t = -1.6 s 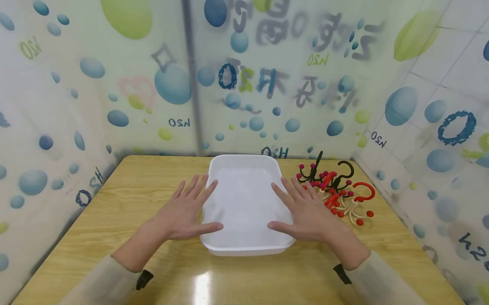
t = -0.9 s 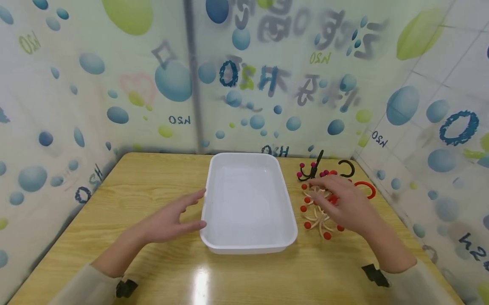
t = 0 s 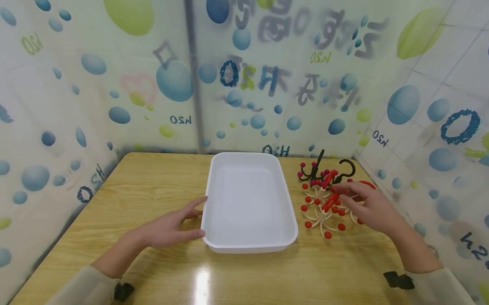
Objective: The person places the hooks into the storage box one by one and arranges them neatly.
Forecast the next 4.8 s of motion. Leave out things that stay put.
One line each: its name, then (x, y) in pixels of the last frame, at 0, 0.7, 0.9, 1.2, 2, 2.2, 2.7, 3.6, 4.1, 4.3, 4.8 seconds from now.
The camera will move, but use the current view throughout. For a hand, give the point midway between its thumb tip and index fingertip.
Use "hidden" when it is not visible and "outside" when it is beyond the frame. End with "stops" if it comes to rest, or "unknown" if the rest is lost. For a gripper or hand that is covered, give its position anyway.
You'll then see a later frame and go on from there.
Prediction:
red and cream multi-prong hook: (323, 214) (323, 213) (323, 212) (321, 211) (317, 203) (312, 197) (285, 184) (243, 174) (236, 172) stops
right hand: (331, 193) (332, 197) (331, 197) (331, 197) (326, 187) (321, 180) (292, 163) (244, 155) (238, 155) stops

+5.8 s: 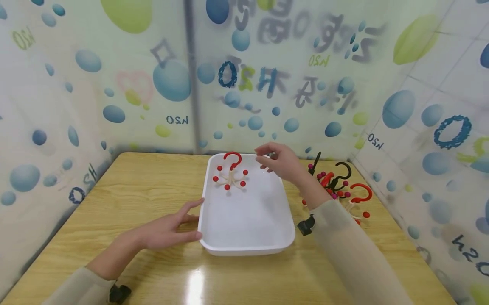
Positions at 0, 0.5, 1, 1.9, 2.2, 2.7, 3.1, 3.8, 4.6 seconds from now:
red and cream multi-prong hook: (354, 204) (354, 204) (354, 204) (354, 204) (353, 208) (353, 207) (361, 203) (352, 211) (302, 205)
right hand: (252, 156) (289, 170) (336, 177) (363, 187) (363, 190) (363, 189) (368, 185) (360, 190) (306, 183)

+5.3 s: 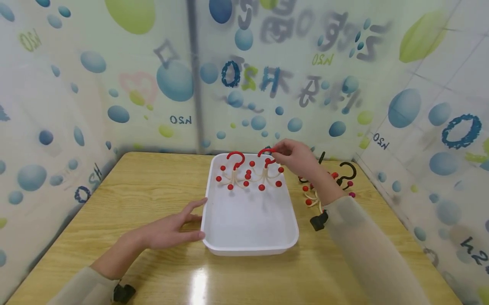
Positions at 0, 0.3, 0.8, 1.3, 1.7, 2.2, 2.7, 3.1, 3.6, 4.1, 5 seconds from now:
right hand: (269, 154) (264, 152) (263, 157) (263, 157) (267, 148) (295, 140) (325, 162) (332, 172) (330, 178) (329, 179) (318, 175)

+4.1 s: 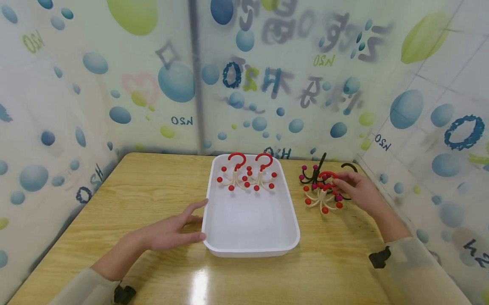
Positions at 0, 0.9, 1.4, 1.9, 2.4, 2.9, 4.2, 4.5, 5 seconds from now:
red and cream multi-prong hook: (322, 193) (311, 191) (274, 194) (244, 193) (237, 193) stops
right hand: (330, 180) (319, 176) (280, 178) (248, 178) (240, 178) (242, 178) (287, 194) (297, 199) (316, 196)

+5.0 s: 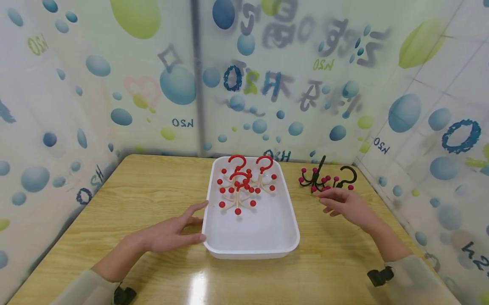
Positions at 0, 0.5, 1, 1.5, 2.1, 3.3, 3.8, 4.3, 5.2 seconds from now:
black hook with pink tips: (341, 182) (341, 182) (341, 182) (338, 187) (341, 187) (316, 193) (288, 194) (271, 196) (266, 195)
right hand: (316, 198) (347, 188) (357, 180) (348, 173) (351, 170) (328, 174) (298, 173) (275, 177) (268, 178)

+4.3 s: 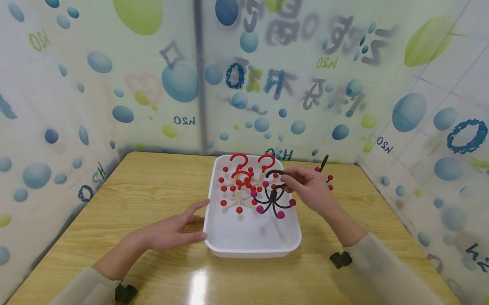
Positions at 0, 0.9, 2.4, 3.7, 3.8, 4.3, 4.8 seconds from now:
black hook with pink tips: (322, 168) (322, 168) (322, 168) (322, 168) (322, 168) (322, 168) (311, 172)
right hand: (277, 177) (270, 177) (285, 185) (328, 162) (329, 158) (323, 155) (326, 156)

